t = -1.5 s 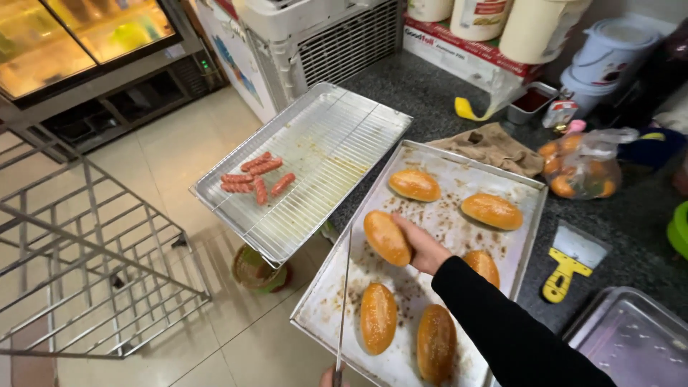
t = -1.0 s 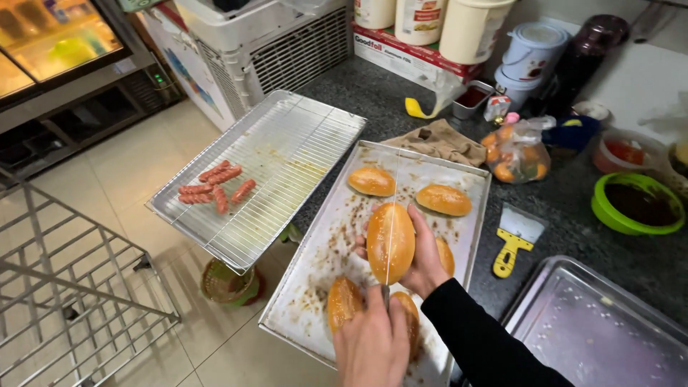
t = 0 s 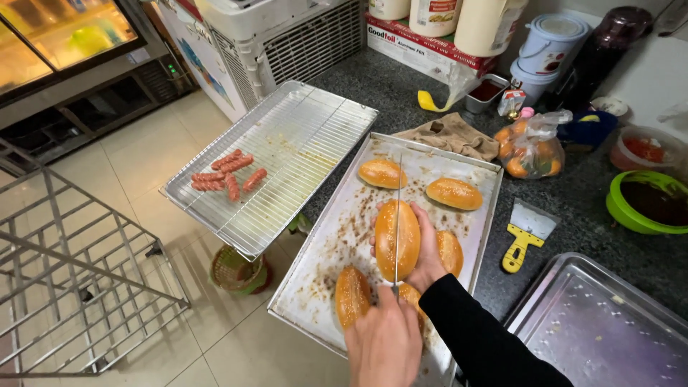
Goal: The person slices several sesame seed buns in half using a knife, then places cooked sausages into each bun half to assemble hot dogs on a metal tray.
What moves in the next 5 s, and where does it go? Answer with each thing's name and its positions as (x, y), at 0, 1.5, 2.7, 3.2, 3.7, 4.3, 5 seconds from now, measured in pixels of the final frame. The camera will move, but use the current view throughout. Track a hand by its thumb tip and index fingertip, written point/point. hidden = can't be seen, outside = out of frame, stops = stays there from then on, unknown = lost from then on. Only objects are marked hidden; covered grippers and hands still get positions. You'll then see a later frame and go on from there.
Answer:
long serrated knife: (398, 239) (389, 284) hidden hidden hidden (436, 209) (426, 218)
sesame seed bun: (397, 241) (394, 239) (377, 249) stops
sesame seed bun: (454, 193) (454, 193) (454, 193) (451, 196) (469, 173) (439, 213) (425, 220)
left hand: (402, 298)/(399, 303) (395, 324)/(382, 323) unknown
right hand: (412, 202)/(379, 208) (408, 203)/(383, 208) (414, 181)/(418, 175) (441, 181)/(452, 190) (484, 156)/(454, 159) (454, 185)/(419, 187) (440, 187)/(404, 192)

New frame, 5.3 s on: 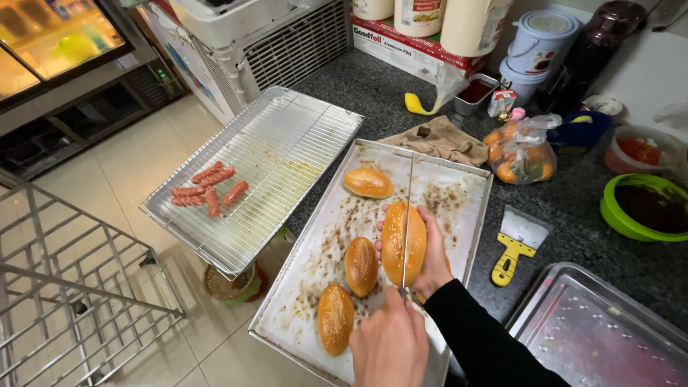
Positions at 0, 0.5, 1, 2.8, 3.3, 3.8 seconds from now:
long serrated knife: (406, 236) (408, 251) (407, 261) hidden hidden (344, 259)
right hand: (420, 206)/(385, 208) (421, 204)/(387, 205) (423, 199)/(392, 204) (383, 162)/(389, 166) (343, 181)/(364, 181) (385, 166)/(360, 171)

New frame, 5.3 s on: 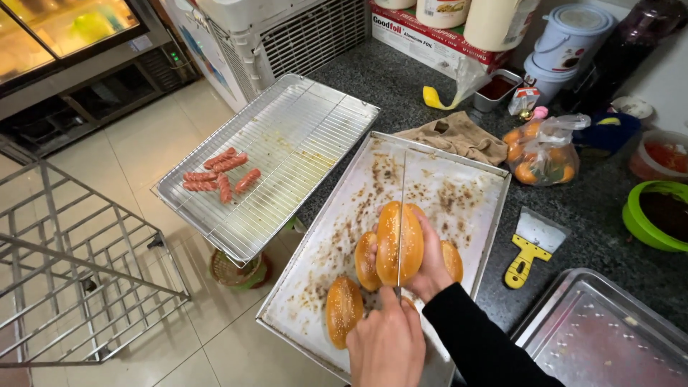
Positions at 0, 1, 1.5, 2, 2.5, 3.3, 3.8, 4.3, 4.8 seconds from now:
long serrated knife: (401, 234) (402, 281) (412, 288) (470, 312) (542, 261) (537, 267) stops
sesame seed bun: (400, 243) (407, 241) (423, 237) (626, 273) (631, 322) (476, 271) (443, 269) (441, 267) (450, 264)
cooked sausage: (247, 181) (247, 181) (247, 181) (247, 181) (247, 181) (247, 181) (257, 175) (448, 262) (466, 277)
left hand: (406, 302)/(391, 295) (407, 323)/(391, 313) (412, 330)/(395, 304) (442, 356)/(436, 332) (506, 302)/(505, 292) (242, 181)/(241, 196) (259, 180)/(246, 185) (443, 275)/(443, 276) (475, 290)/(464, 285)
right hand: (410, 210)/(380, 216) (415, 207)/(389, 213) (433, 206)/(407, 206) (661, 258)/(640, 252) (682, 323)/(651, 307) (498, 266)/(483, 261) (456, 265)/(453, 261) (453, 263)/(454, 250) (463, 271)/(464, 250)

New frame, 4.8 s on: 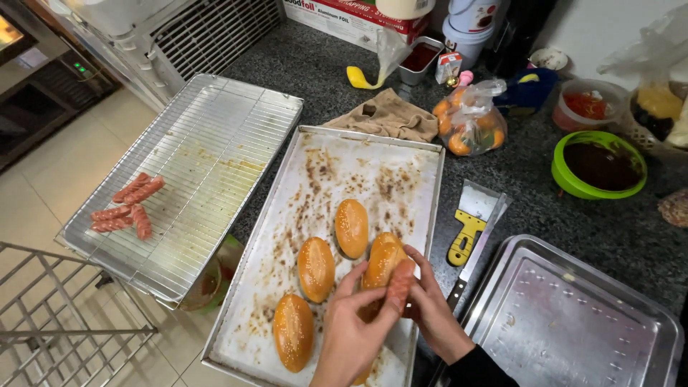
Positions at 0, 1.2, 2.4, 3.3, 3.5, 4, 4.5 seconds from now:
sesame seed bun: (384, 271) (411, 296) (399, 307) (393, 297) (394, 299) (385, 293) (371, 277)
cooked sausage: (399, 285) (354, 273) (346, 288) (395, 302) (394, 304) (383, 292) (368, 277)
left hand: (407, 299)/(399, 291) (353, 289)/(339, 290) (398, 319)/(381, 265) (394, 317)/(392, 316) (396, 314)/(395, 312) (384, 309)/(380, 293) (334, 272)/(345, 263)
right hand: (397, 277)/(401, 247) (417, 290)/(426, 263) (403, 305)/(413, 272) (398, 290)/(408, 265) (397, 298)/(404, 265) (392, 299)/(400, 267) (380, 272)/(392, 258)

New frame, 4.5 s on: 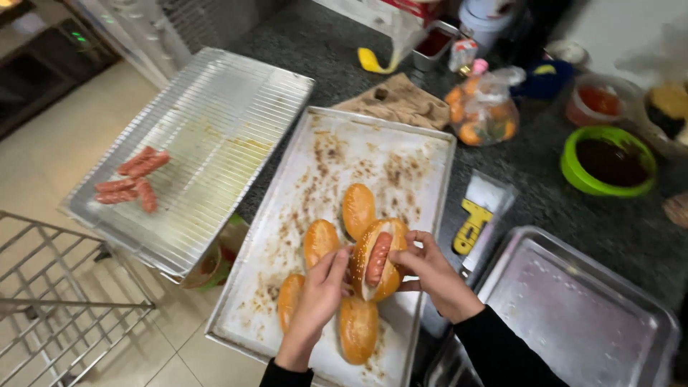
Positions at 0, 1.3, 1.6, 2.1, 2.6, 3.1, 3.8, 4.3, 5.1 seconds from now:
sesame seed bun: (359, 210) (354, 207) (353, 208) (354, 205) (380, 244) (378, 243) (371, 221) (348, 191) (347, 192)
sesame seed bun: (380, 259) (305, 189) stops
cooked sausage: (377, 258) (303, 184) stops
cooked sausage: (145, 195) (136, 183) (138, 185) (304, 206) (382, 240) (374, 240) (373, 214) (346, 184) (347, 187)
left hand: (344, 251)/(353, 245) (149, 191)/(150, 211) (141, 177)/(133, 206) (315, 225)/(318, 236) (378, 249)/(383, 251) (375, 261)/(368, 251) (335, 216)/(346, 214) (340, 178)/(336, 196) (120, 215)/(106, 182)
right hand: (390, 253)/(402, 241) (347, 183)/(365, 179) (343, 187)/(361, 182) (351, 194)/(363, 181) (390, 239)/(378, 223) (389, 250)/(386, 224) (392, 207)/(395, 208) (352, 180)/(360, 172) (413, 232)/(419, 221)

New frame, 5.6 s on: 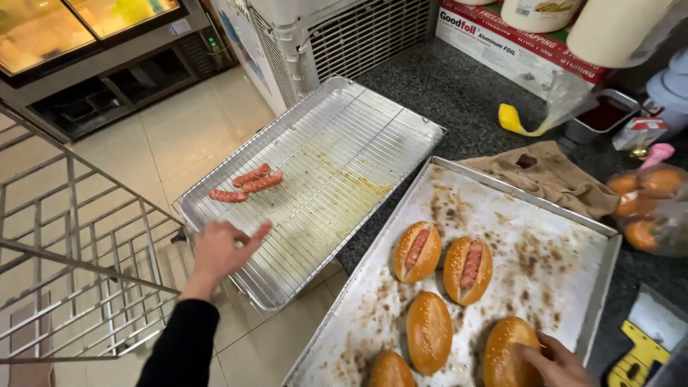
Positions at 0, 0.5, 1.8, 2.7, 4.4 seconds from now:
sesame seed bun: (511, 354) (520, 359) outside (508, 290) (502, 282)
cooked sausage: (259, 234) (265, 233) outside (511, 284) (507, 277)
cooked sausage: (228, 196) (228, 196) (228, 196) (228, 196) (315, 250)
left hand: (271, 227)/(254, 253) (262, 247)/(252, 248) outside (525, 301)/(503, 289) (319, 267)/(314, 260)
right hand: (518, 329)/(535, 338) (538, 356)/(541, 350) outside (535, 285)/(542, 282) (448, 385)/(454, 371)

